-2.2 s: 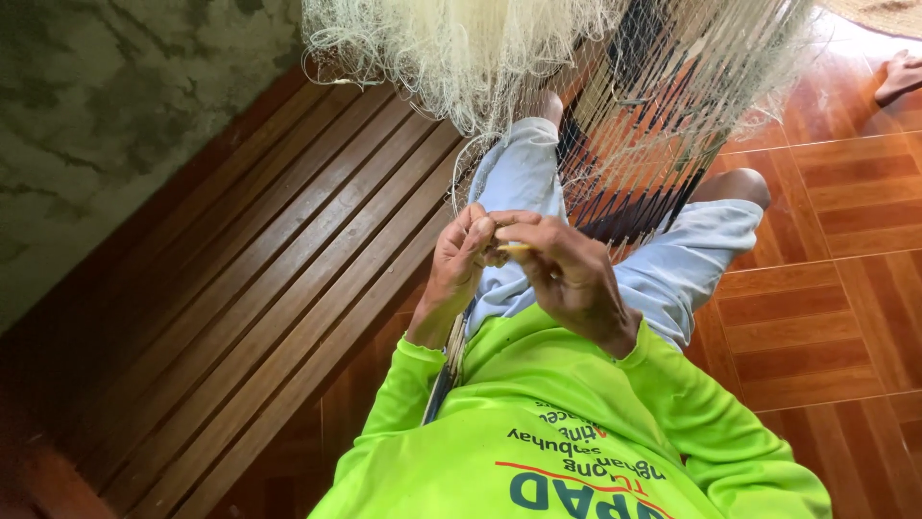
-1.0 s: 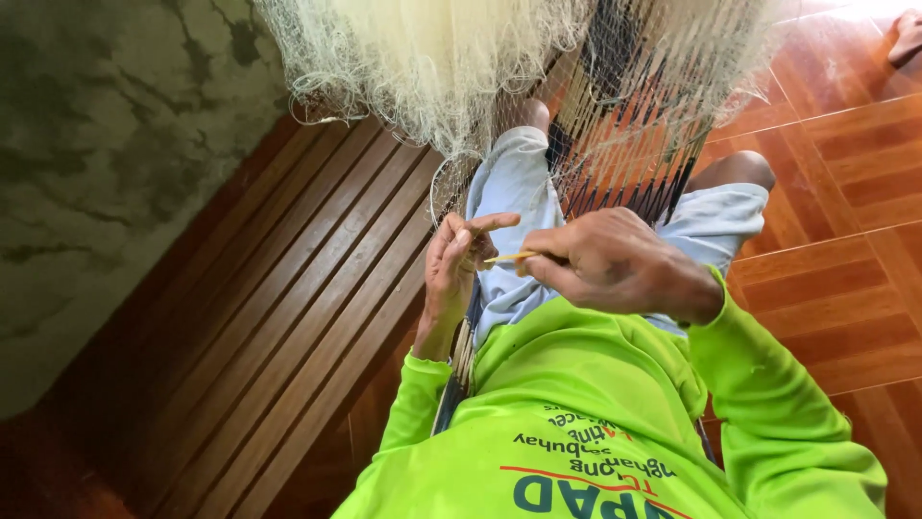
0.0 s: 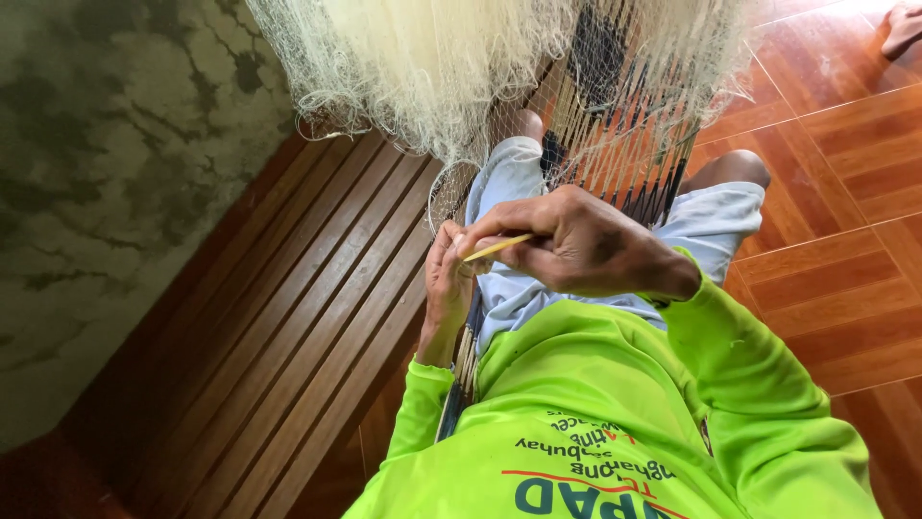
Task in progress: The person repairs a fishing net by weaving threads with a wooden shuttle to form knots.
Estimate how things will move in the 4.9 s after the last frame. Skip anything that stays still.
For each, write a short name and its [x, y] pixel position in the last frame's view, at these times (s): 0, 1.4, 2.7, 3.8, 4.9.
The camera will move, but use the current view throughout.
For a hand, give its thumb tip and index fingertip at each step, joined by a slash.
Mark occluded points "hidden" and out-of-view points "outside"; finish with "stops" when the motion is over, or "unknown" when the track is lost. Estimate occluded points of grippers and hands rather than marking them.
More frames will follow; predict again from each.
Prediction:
yellow wooden netting shuttle: [504, 245] [515, 314] [639, 165] [534, 293] [520, 231]
right hand: [493, 254]/[474, 258] [488, 322]/[468, 322] [592, 173]/[576, 183] [542, 309]/[502, 290] [537, 236]/[536, 239]

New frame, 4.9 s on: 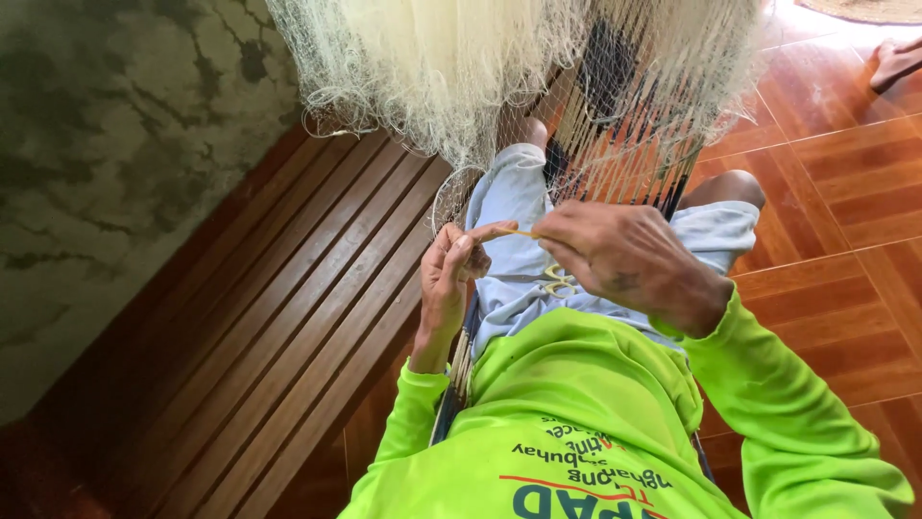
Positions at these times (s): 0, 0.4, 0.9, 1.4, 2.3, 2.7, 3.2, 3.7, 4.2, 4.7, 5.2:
yellow wooden netting shuttle: [530, 235] [575, 362] [531, 238] [593, 178] [525, 240] [528, 240] [532, 244] [536, 247] [522, 251] [503, 257] [516, 302]
white fishing net: [436, 65] [436, 71] [437, 71] [436, 71] [443, 73] [438, 81] [436, 91] [441, 109] [437, 128] stops
left hand: [465, 240]/[461, 259] [459, 233]/[456, 252] [462, 243]/[456, 262] [457, 240]/[451, 257] [466, 238]/[461, 255] [474, 240]/[470, 256] [482, 245]/[478, 262] [484, 244]/[479, 261] [485, 242]/[479, 258] [482, 242]/[484, 254] [486, 239]/[490, 255]
right hand: [548, 241]/[546, 244] [585, 364]/[570, 381] [555, 225]/[538, 218] [585, 184]/[558, 184] [559, 247]/[551, 241] [550, 246]/[551, 242] [550, 249]/[551, 243] [548, 250]/[547, 241] [537, 247]/[527, 241] [501, 256]/[493, 249] [513, 319]/[508, 311]

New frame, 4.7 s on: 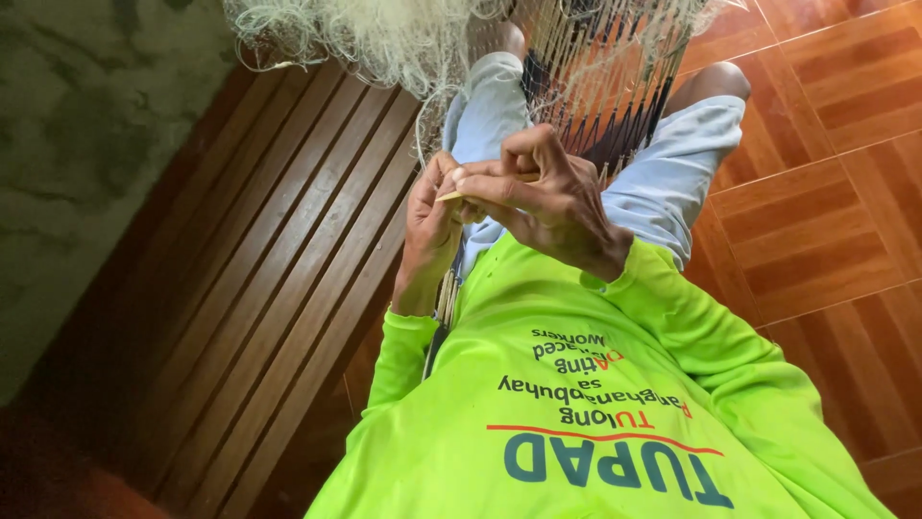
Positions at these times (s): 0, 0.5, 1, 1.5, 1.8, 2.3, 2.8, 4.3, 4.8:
yellow wooden netting shuttle: [475, 190] [491, 237] [595, 138] [574, 179] [674, 130] [760, 95] [705, 180] [722, 138] [772, 119]
white fishing net: [396, 33] [390, 36] [396, 50] [392, 52] [395, 52] [392, 57] [397, 60] [394, 71] [397, 68]
left hand: [453, 177]/[457, 191] [456, 172]/[462, 190] [431, 175]/[422, 184] [430, 183]/[421, 187] [433, 184]/[422, 187] [431, 188]/[419, 190] [420, 182]/[410, 185] [413, 176]/[405, 186] [420, 173]/[410, 187]
right hand: [474, 189]/[463, 182] [489, 256]/[484, 248] [587, 141]/[604, 124] [541, 213]/[530, 216] [624, 144]/[612, 162] [738, 92]/[711, 117] [660, 215]/[654, 222] [676, 139]/[674, 167] [724, 119]/[718, 149]

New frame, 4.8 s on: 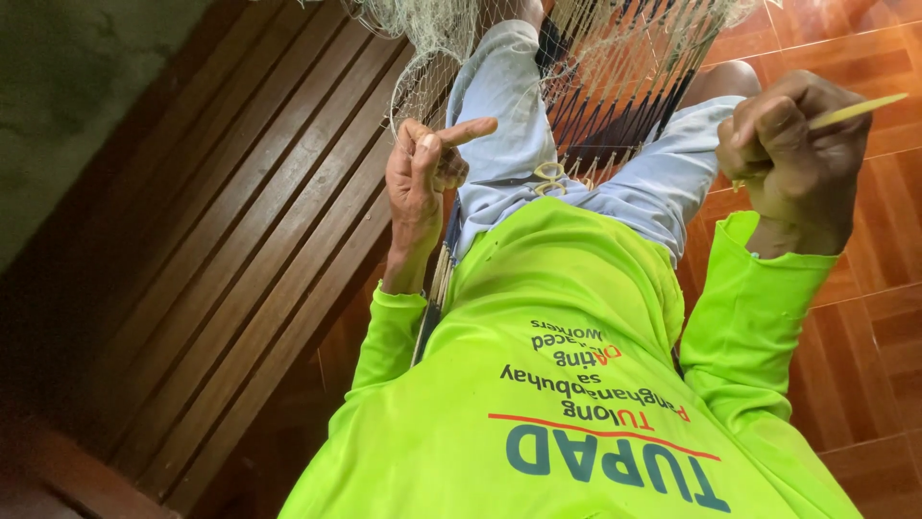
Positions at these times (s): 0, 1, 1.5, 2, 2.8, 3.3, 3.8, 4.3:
yellow wooden netting shuttle: [828, 118] [890, 76] [789, 98] [566, 115] [522, 144] [496, 170] [515, 257] [482, 282]
white fishing net: [425, 20] [428, 7] outside outside outside outside outside outside
left hand: [438, 141]/[425, 155] [450, 151]/[435, 162] [441, 147]/[428, 156] [436, 148]/[436, 164] [447, 154]/[443, 170] [452, 169]/[450, 178] [445, 152]/[441, 164] [474, 170]/[443, 173]
right hand: [778, 112]/[761, 146] [838, 62]/[811, 105] [714, 91]/[732, 74] [583, 134]/[556, 115] [525, 143]/[509, 135] [475, 166]/[476, 154] [531, 254]/[519, 249] [488, 265]/[474, 263]

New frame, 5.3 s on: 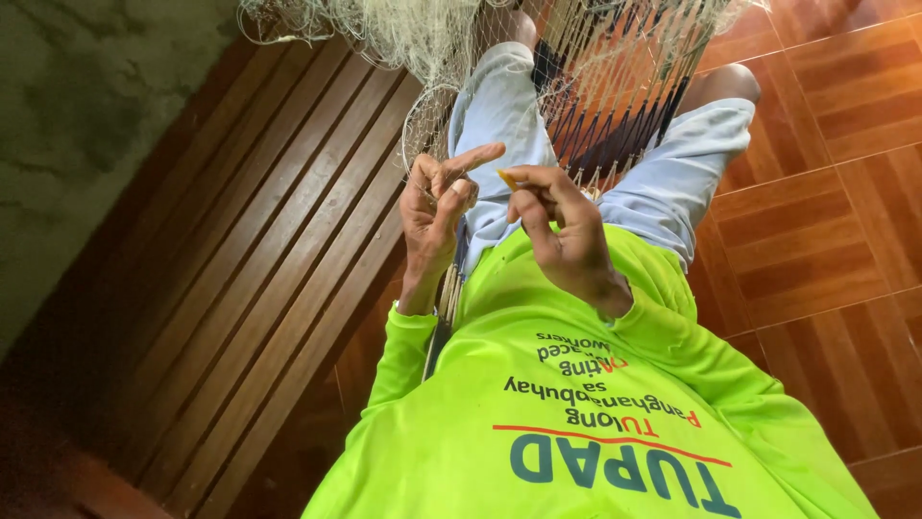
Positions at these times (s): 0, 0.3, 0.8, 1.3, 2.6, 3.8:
yellow wooden netting shuttle: [511, 182] [501, 182] [525, 207] [597, 206] [543, 236] [507, 274]
left hand: [463, 181]/[435, 194] [464, 183]/[441, 194] [462, 182]/[441, 193] [463, 180]/[443, 190] [451, 180]/[444, 190] [485, 183]/[450, 196]
right hand: [518, 194]/[504, 169] [508, 195]/[495, 175] [511, 213]/[499, 184] [615, 210]/[607, 197] [512, 234]/[491, 228] [482, 263]/[459, 246]

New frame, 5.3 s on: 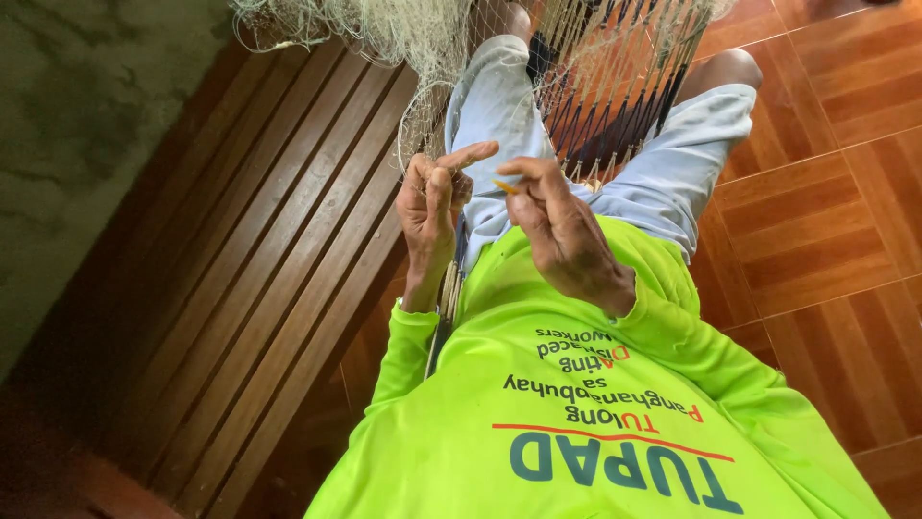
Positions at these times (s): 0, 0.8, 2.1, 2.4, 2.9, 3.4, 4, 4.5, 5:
yellow wooden netting shuttle: [510, 189] [502, 180] [542, 146] [612, 69] [557, 186] [605, 139] [591, 174] [530, 237] [533, 233]
left hand: [439, 170]/[445, 191] [440, 174]/[446, 193] [464, 190]/[450, 199] [468, 198]/[442, 199] [470, 196]/[439, 197] [470, 188]/[442, 199] [466, 188]/[443, 193] [461, 179]/[443, 195] [453, 176]/[438, 190]
right hand: [516, 199]/[497, 162] [504, 179]/[491, 171] [573, 145]/[577, 129] [606, 72]/[620, 55] [539, 211]/[534, 214] [555, 167]/[543, 173] [539, 196]/[528, 200] [499, 239]/[485, 247] [499, 242]/[489, 250]

